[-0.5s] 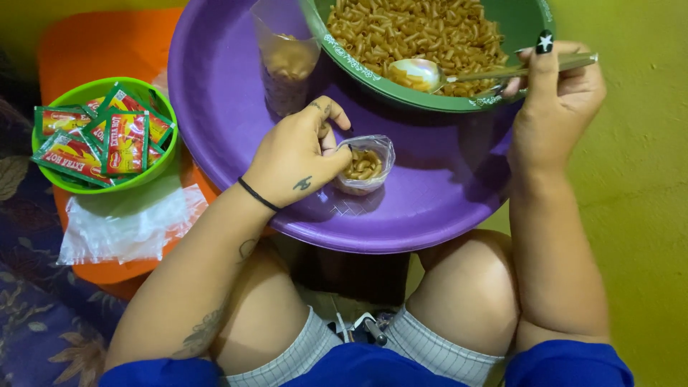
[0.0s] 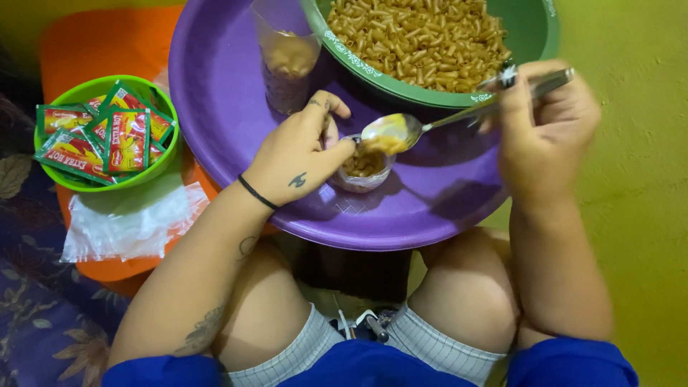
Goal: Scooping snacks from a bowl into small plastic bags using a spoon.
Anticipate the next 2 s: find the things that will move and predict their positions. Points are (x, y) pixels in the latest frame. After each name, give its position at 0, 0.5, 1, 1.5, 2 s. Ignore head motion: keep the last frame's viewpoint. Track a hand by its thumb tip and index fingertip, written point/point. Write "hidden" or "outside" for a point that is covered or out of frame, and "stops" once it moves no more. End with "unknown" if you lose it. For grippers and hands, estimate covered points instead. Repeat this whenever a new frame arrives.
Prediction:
metal spoon: (464, 114) (399, 163) (406, 157) stops
left hand: (346, 145)/(344, 122) (359, 193)/(361, 122) (356, 194)/(363, 128) (367, 188)/(367, 124) (352, 190)/(374, 132)
right hand: (509, 71)/(501, 85) (416, 177)/(416, 169) (423, 176)/(417, 166) (429, 164)/(427, 159) (429, 162)/(429, 159)

